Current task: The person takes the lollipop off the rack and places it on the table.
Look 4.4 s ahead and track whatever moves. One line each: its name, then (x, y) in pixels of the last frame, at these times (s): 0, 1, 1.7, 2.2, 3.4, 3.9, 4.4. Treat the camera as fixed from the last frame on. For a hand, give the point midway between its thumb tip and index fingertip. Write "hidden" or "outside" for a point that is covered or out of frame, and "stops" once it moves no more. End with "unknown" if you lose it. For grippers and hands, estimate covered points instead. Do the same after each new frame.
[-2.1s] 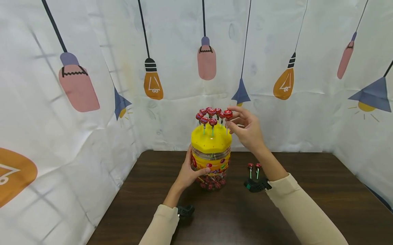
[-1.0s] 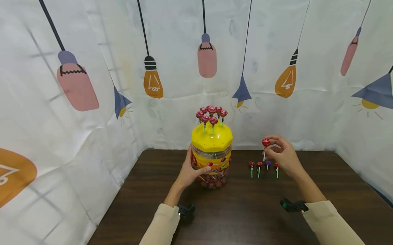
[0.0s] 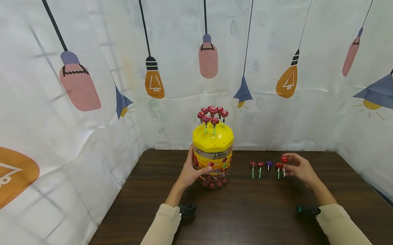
dark red lollipop with green stick: (225, 116) (225, 116) (225, 116) (225, 116) (225, 116) (224, 115) (229, 109)
right hand: (279, 162) (279, 164) (276, 168) (278, 163) (224, 115) (218, 114) (223, 109)

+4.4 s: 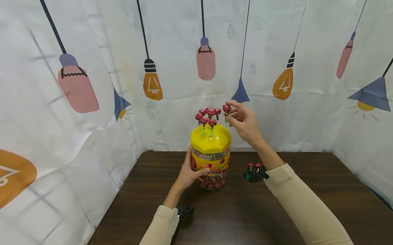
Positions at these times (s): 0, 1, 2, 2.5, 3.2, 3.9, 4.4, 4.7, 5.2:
dark red lollipop with green stick: (227, 110) (252, 143) (250, 174) (250, 177) (250, 181) stops
right hand: (220, 110) (246, 144) (245, 176) (244, 179) (244, 183) (242, 165) (224, 131) (212, 123) (205, 123)

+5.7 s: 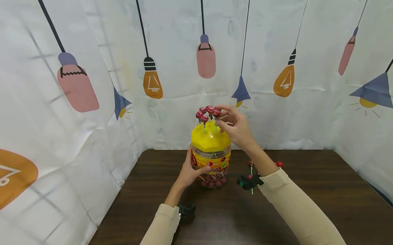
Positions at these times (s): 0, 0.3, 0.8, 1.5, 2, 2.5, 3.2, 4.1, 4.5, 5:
dark red lollipop with green stick: (216, 116) (223, 118) (236, 128) (251, 145) (258, 159) (260, 167) (260, 175) (260, 180) stops
right hand: (210, 115) (217, 117) (230, 128) (245, 145) (251, 160) (254, 169) (255, 177) (254, 182) (256, 180) (241, 140)

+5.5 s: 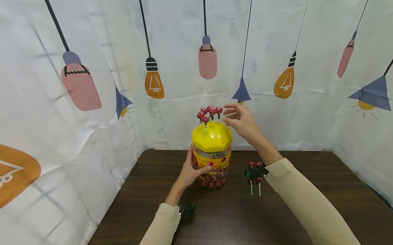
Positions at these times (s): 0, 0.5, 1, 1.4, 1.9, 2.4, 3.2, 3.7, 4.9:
dark red lollipop with yellow stick: (219, 112) (218, 111) (234, 101) (246, 111) (261, 130) (272, 151) (278, 168) (274, 178) (269, 181)
right hand: (218, 113) (212, 111) (227, 98) (240, 109) (255, 131) (266, 151) (272, 170) (269, 178) (263, 183)

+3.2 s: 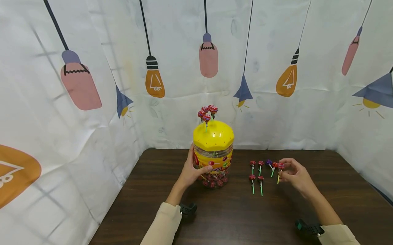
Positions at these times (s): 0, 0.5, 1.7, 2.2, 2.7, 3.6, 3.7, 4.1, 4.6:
dark red lollipop with yellow stick: (280, 168) (276, 178) (271, 181) stops
right hand: (275, 169) (271, 178) (265, 183) (267, 180) (262, 160) (212, 111) (210, 111) (206, 111) (209, 105)

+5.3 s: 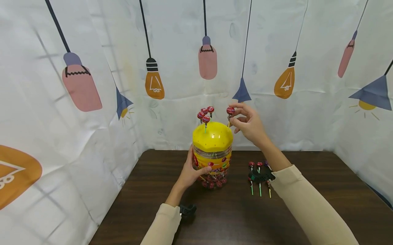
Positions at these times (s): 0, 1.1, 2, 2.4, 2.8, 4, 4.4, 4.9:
dark red lollipop with yellow stick: (230, 112) (266, 144) (280, 162) (280, 172) (278, 177) (275, 182) (275, 182) hidden
right hand: (224, 112) (262, 144) (275, 163) (276, 172) (273, 178) (270, 172) (249, 145) (211, 122)

